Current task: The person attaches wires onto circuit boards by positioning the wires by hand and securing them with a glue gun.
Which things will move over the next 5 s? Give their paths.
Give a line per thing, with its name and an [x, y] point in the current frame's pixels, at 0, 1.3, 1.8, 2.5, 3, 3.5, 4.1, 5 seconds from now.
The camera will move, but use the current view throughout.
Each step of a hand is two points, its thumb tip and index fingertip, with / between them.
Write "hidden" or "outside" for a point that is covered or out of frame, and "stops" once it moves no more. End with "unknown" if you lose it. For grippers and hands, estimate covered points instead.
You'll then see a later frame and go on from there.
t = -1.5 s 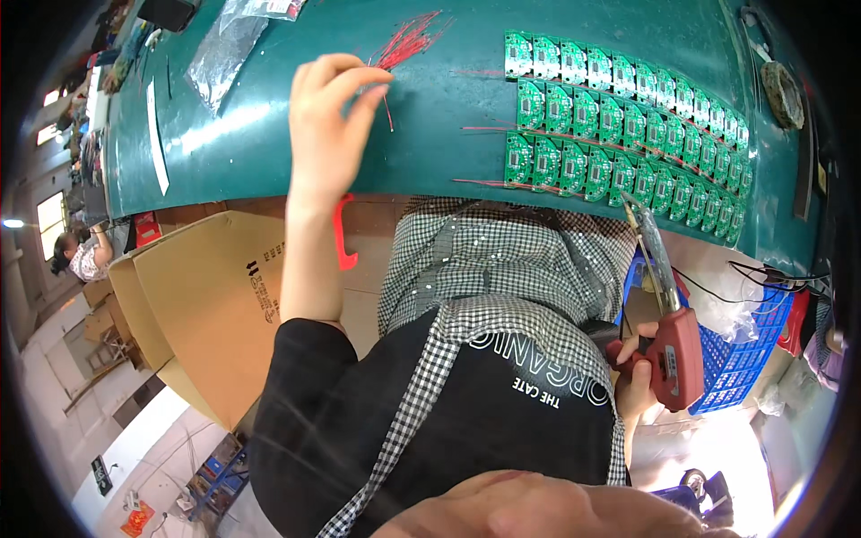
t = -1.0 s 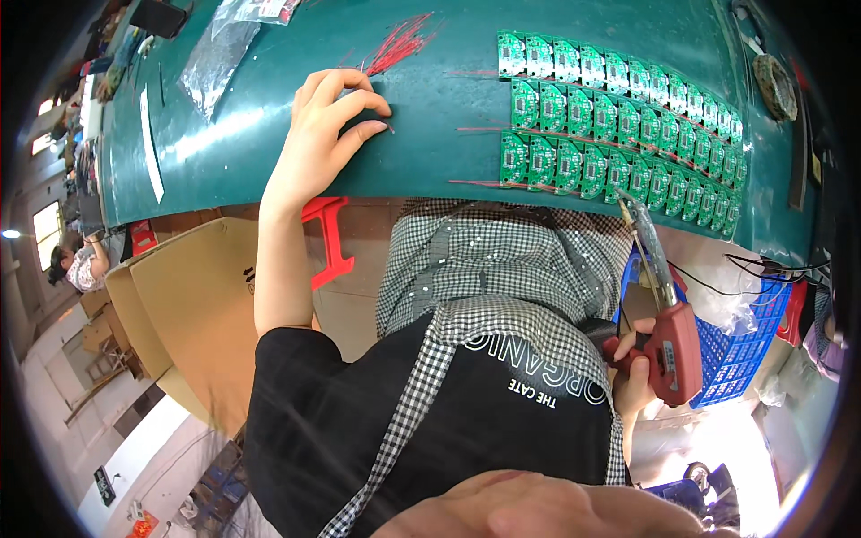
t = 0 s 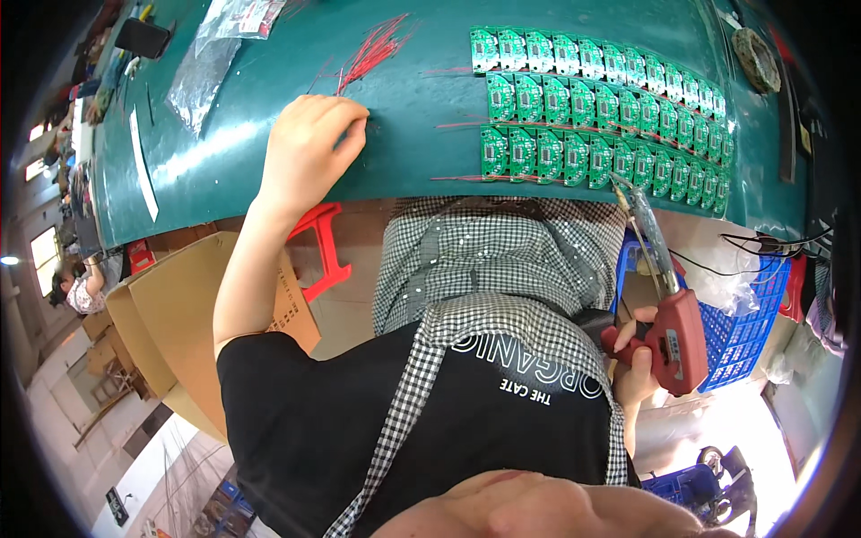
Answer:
red soldering gun: [674, 317] [689, 312] [691, 231] [694, 229] [696, 231] [708, 251] [668, 325] [651, 324]
thin red wire: hidden hidden [595, 274] [605, 271] [607, 265] [587, 230] [588, 185] [584, 184]
left hand: [352, 128]/[360, 113] [343, 123]/[343, 118] [570, 295]/[570, 291] [598, 280]/[598, 267] [602, 267]/[599, 264] [561, 230]/[577, 220] [552, 193]/[575, 184] [554, 193]/[576, 183]
right hand: [639, 350]/[650, 308] [654, 347]/[671, 300] [619, 274]/[661, 223] [616, 271]/[658, 225] [621, 264]/[663, 224] [637, 278]/[669, 243] [637, 361]/[643, 307] [602, 344]/[619, 318]

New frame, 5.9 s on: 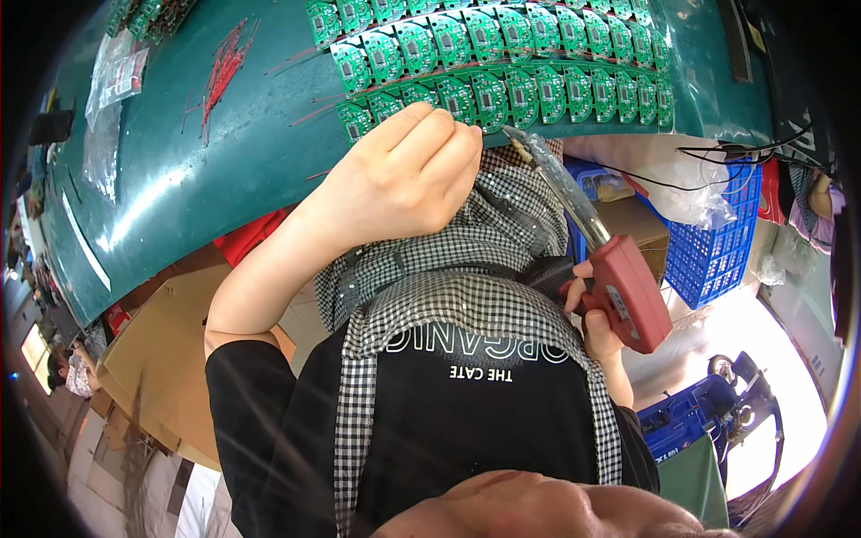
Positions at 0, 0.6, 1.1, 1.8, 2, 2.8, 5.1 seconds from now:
red soldering gun: [622, 270] [612, 267] [615, 263] [634, 260] [644, 265] [651, 250] [617, 269]
thin red wire: hidden hidden hidden hidden hidden [201, 108] [470, 134]
left hand: [450, 152]/[470, 135] [451, 149]/[467, 134] [450, 148]/[469, 133] [446, 151]/[465, 133] [461, 160]/[469, 142] [193, 122]/[187, 121] [455, 139]/[449, 131]
right hand: [573, 319]/[604, 239] [554, 313]/[590, 250] [568, 316]/[594, 237] [598, 313]/[593, 250] [618, 315]/[617, 250] [623, 296]/[632, 235] [565, 300]/[580, 267]

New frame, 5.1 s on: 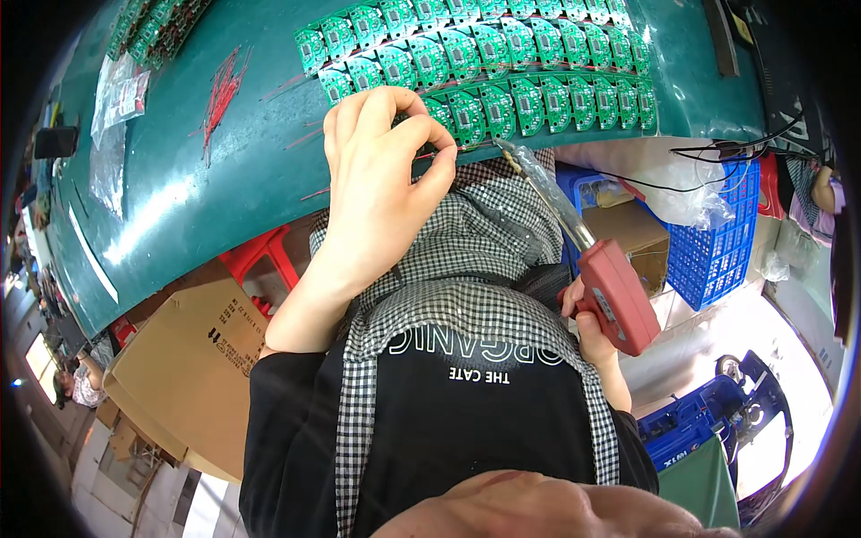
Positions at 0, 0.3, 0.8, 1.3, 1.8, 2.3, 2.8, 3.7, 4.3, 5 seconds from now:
red soldering gun: [611, 274] [611, 277] [617, 276] [777, 185] hidden [713, 200] [699, 228] [638, 268] [626, 275] [623, 278]
thin red wire: hidden hidden hidden hidden hidden [220, 145] [309, 141] [508, 137] stops
left hand: [441, 156]/[435, 149] [441, 155]/[435, 148] [437, 154]/[431, 147] [441, 161]/[429, 152] [204, 154]/[199, 154] [215, 161]/[210, 167] [292, 172]/[290, 157] [472, 160]/[490, 144] [465, 156]/[498, 140] [466, 158]/[501, 143]
right hand: [560, 307]/[573, 274] [565, 316]/[583, 269] [574, 325]/[600, 248] [737, 190]/[756, 147] unknown

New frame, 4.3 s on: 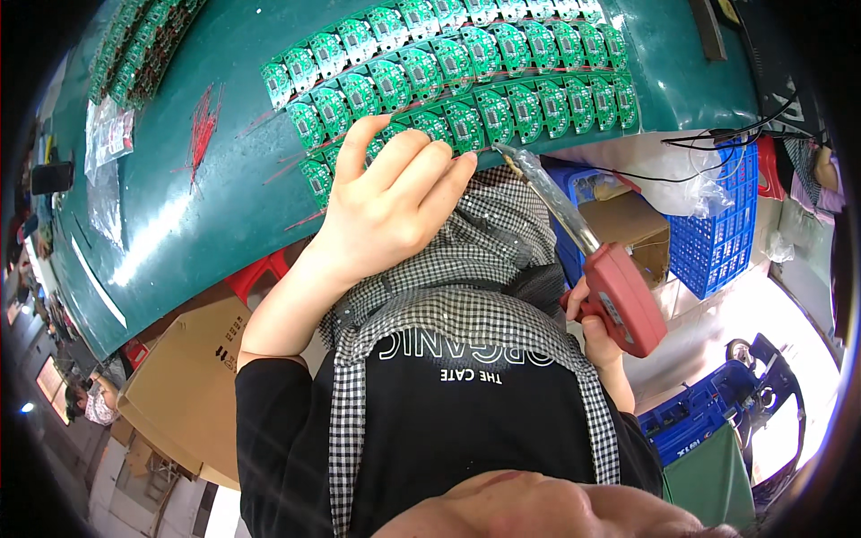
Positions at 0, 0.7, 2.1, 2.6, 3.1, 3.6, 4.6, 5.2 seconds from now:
red soldering gun: [616, 277] [614, 280] [620, 279] [619, 278] [620, 276] [622, 276] [698, 38] [752, 169]
left hand: [438, 174]/[469, 156] [440, 175]/[473, 158] [445, 174]/[479, 157] [442, 173]/[478, 150] [442, 172]/[477, 152] [447, 178]/[464, 156] [355, 158]/[358, 139] [217, 185]/[204, 196]
right hand: [568, 329]/[594, 258] [559, 323]/[586, 262] [578, 327]/[600, 252] [579, 327]/[596, 251] [576, 321]/[595, 259] [579, 323]/[597, 253] [738, 54]/[710, 19] [751, 200]/[740, 156]

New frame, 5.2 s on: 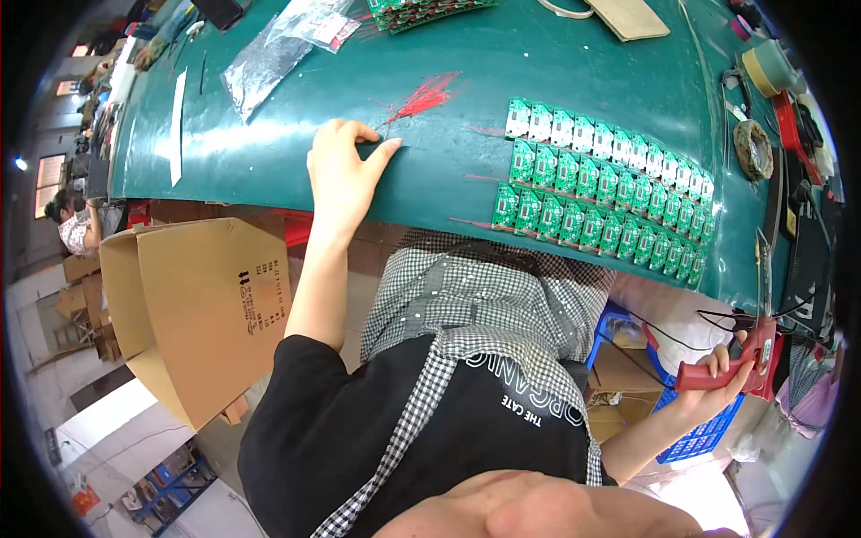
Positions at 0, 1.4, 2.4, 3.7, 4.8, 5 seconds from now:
red soldering gun: [757, 343] [714, 351] [650, 391] stops
thin red wire: hidden [582, 235] [624, 258] hidden [624, 257] [624, 257]
left hand: [390, 140]/[370, 139] [540, 240]/[569, 225] [594, 257]/[618, 258] unknown
right hand: [749, 365]/[753, 332] [697, 383]/[705, 344] [614, 411]/[638, 370] [607, 410]/[639, 368] [618, 411]/[641, 367] [614, 410]/[636, 368]

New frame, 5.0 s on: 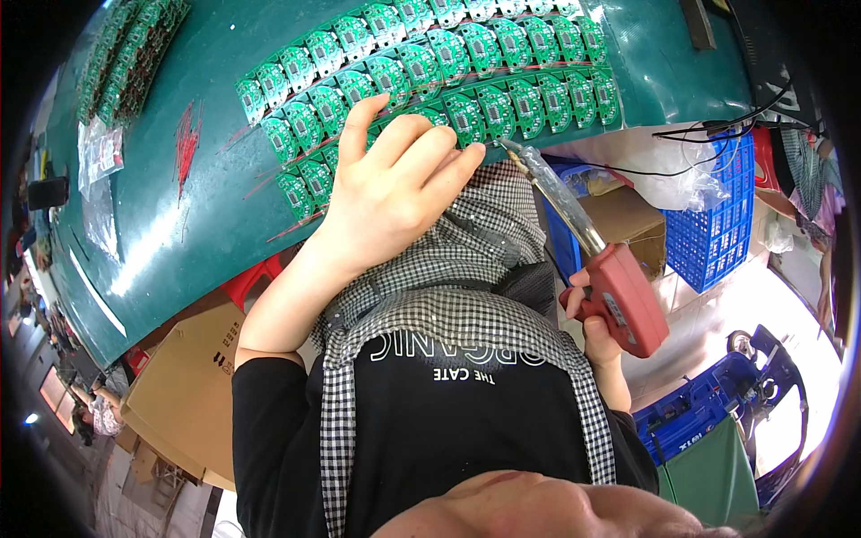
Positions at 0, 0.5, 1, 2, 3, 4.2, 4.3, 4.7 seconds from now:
red soldering gun: [619, 276] [624, 276] [622, 277] [616, 281] hidden [756, 208] [748, 217] [692, 254]
thin red wire: hidden hidden hidden hidden hidden [180, 180] [187, 182] [502, 148]
left hand: [450, 165]/[469, 150] [441, 164]/[466, 150] [442, 165]/[467, 148] [448, 166]/[467, 151] [293, 162]/[287, 139] [170, 196]/[170, 187] [182, 195]/[184, 186] [461, 173]/[493, 150]
right hand: [580, 324]/[595, 251] [595, 323]/[595, 253] [583, 324]/[598, 249] [573, 322]/[596, 250] [689, 13]/[716, 0] [724, 217]/[742, 194] [720, 225]/[739, 199] [653, 287]/[675, 234]

